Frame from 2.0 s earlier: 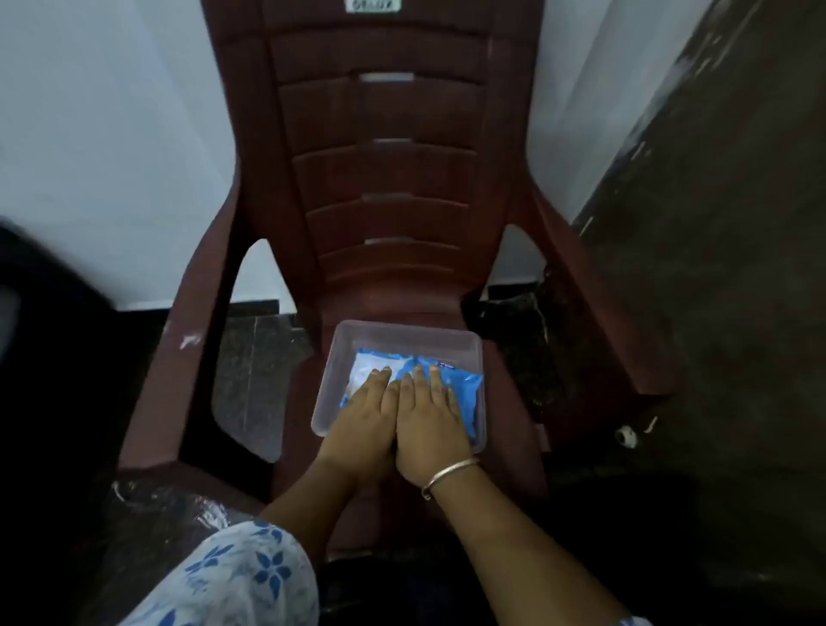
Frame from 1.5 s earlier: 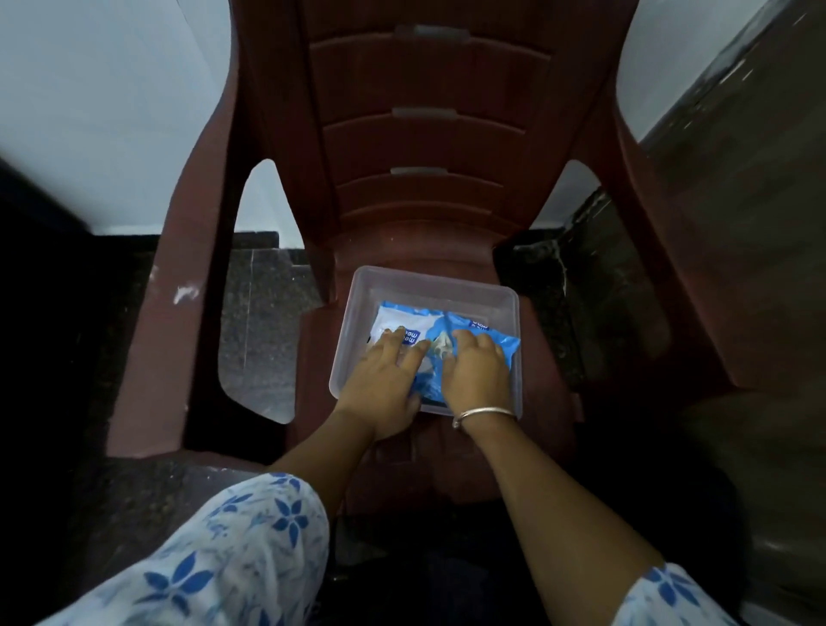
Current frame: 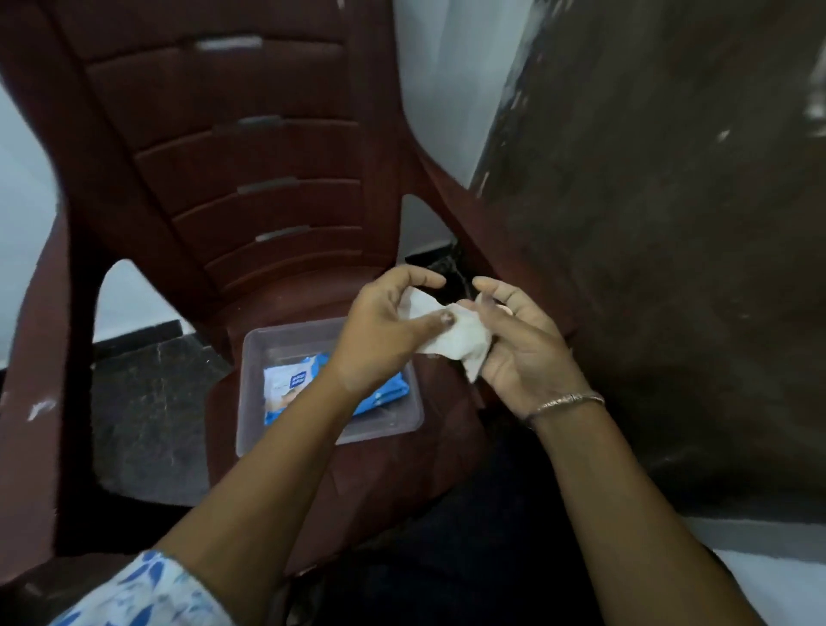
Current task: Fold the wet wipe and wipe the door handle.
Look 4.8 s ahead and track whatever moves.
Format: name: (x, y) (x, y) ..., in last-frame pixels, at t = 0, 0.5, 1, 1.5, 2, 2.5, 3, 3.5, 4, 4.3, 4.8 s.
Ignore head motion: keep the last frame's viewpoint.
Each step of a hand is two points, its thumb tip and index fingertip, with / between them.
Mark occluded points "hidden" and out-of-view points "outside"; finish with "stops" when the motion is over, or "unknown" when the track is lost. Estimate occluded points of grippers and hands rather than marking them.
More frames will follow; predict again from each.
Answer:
white wet wipe: (452, 333) outside outside outside outside outside outside hidden hidden hidden hidden
left hand: (452, 318)/(447, 287) outside outside outside outside unknown
right hand: (467, 299)/(466, 279) outside outside unknown

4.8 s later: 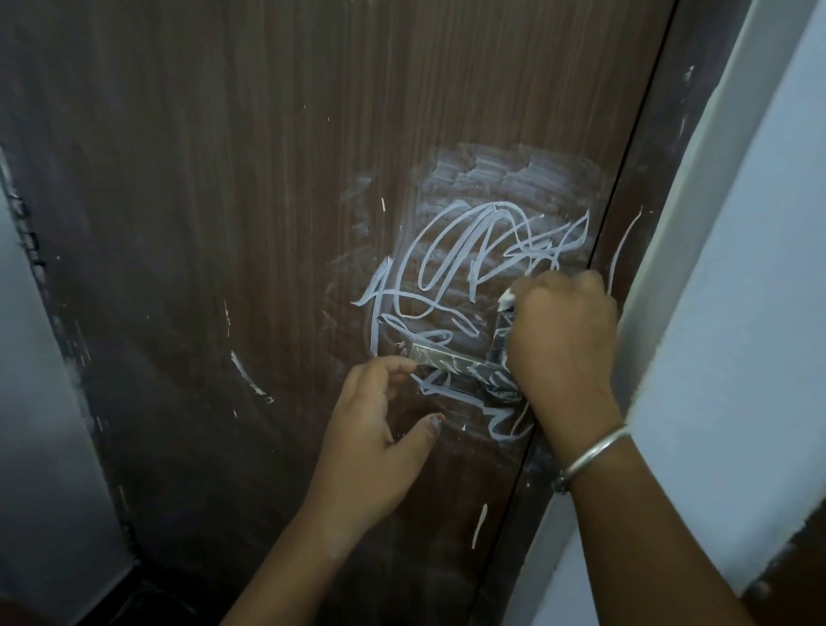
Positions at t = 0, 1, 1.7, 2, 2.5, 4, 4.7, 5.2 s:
white wet wipe: (507, 299) (507, 300) (546, 323) (539, 357) (534, 364) (453, 408) (461, 381) (477, 349)
left hand: (438, 418)/(427, 367) (439, 407)/(433, 359) (448, 412)/(440, 361) (453, 426)/(444, 377) (458, 438)/(447, 387) (421, 426)/(428, 400) (466, 389)/(467, 392) (475, 387)/(479, 389)
right hand: (548, 306)/(532, 299) (541, 312)/(535, 286) (560, 340)/(551, 308) (551, 359)/(543, 346) (547, 371)/(538, 359) (445, 407)/(447, 397) (486, 424)/(522, 397) (504, 412)/(544, 383)

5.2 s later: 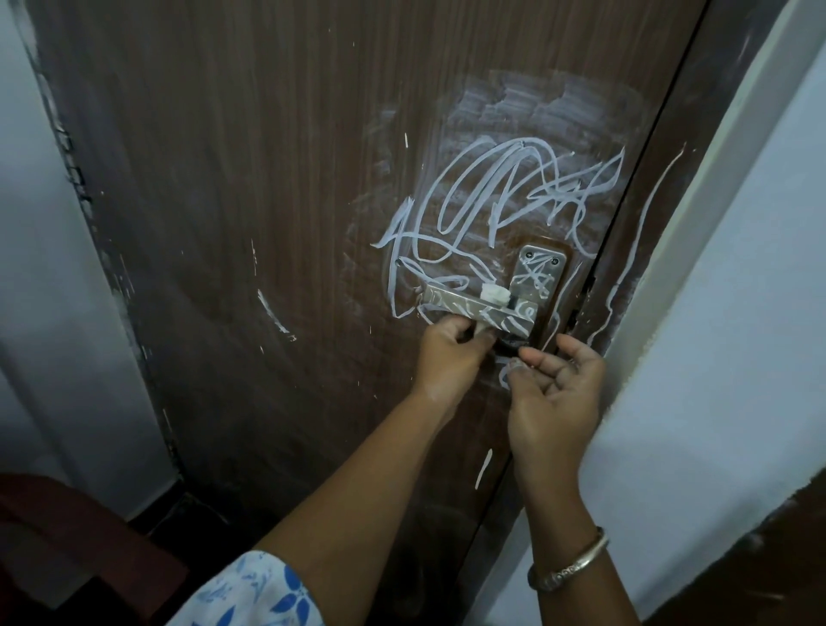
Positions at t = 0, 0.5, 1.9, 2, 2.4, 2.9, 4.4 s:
white wet wipe: (493, 297) (489, 291) (501, 271) (504, 265) (532, 239) (554, 258) (533, 249)
left hand: (488, 334)/(492, 337) (490, 334)/(482, 327) (488, 187)/(507, 280) (483, 189)/(507, 278) (499, 156)/(537, 248) (435, 231)/(466, 248) (399, 260)/(449, 263)
right hand: (513, 357)/(556, 331) (519, 368)/(564, 338) (503, 349)/(553, 311) (500, 346)/(545, 308) (515, 259)/(540, 204) (554, 269)/(562, 246) (537, 271)/(535, 270)

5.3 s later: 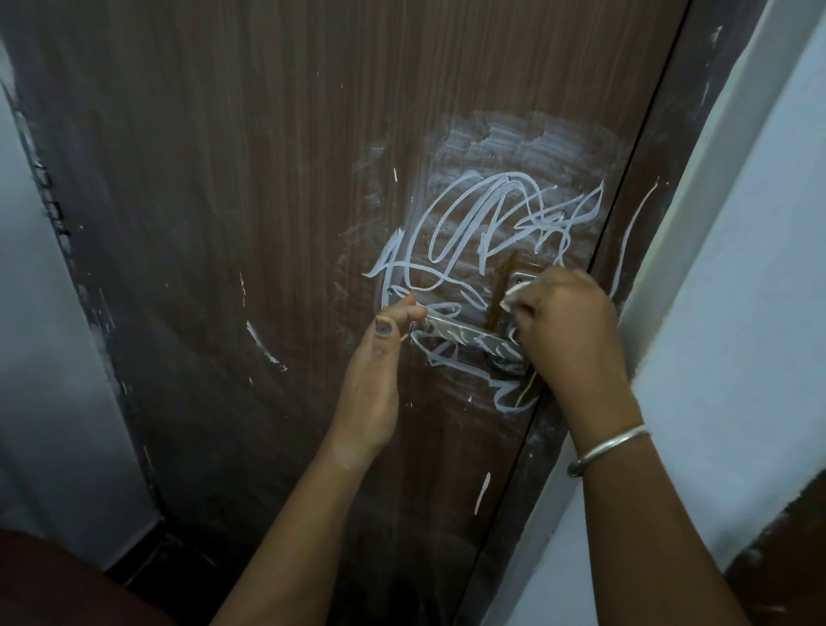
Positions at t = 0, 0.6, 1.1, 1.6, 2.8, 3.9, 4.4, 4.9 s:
white wet wipe: (515, 296) (526, 300) (495, 308) hidden (540, 313) hidden (535, 294) (533, 347)
left hand: (385, 321)/(436, 308) (394, 321)/(442, 316) (406, 326)/(452, 318) (379, 318)/(439, 317) (382, 336)/(440, 323) (392, 330)/(447, 327) (370, 333)/(429, 324) (370, 337)/(429, 330)
right hand: (528, 305)/(516, 300) (548, 298)/(534, 291) (517, 311)/(499, 306) (525, 310)/(506, 317) (541, 330)/(544, 308) (532, 308)/(508, 305) (565, 302)/(544, 273) (535, 361)/(534, 340)

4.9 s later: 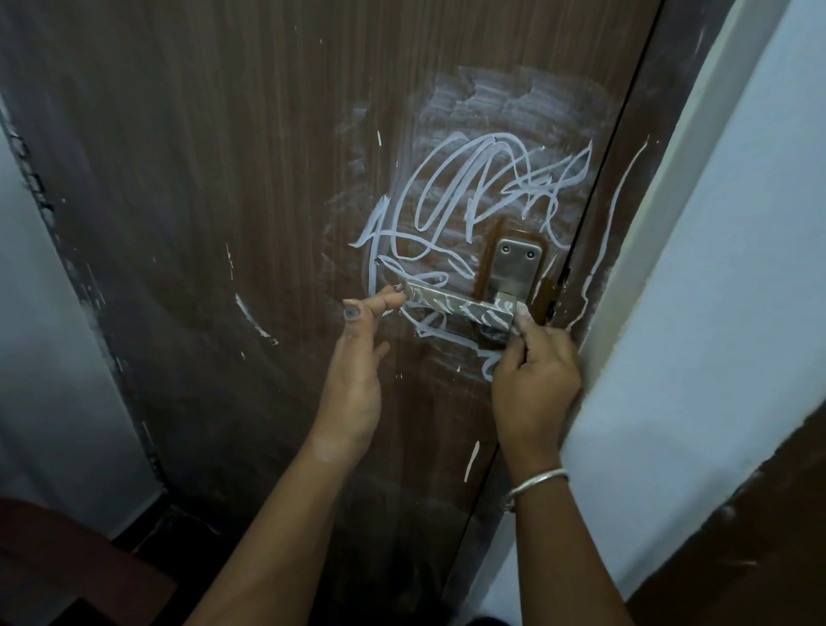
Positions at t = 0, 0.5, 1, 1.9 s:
white wet wipe: (520, 315) (522, 320) (456, 329) (478, 288)
left hand: (349, 302)/(413, 296) (411, 327)/(439, 326) (462, 345)/(461, 326) (477, 317)/(489, 306)
right hand: (521, 329)/(521, 308) (520, 326)/(532, 313) (463, 353)/(491, 340) (467, 388)/(493, 357)

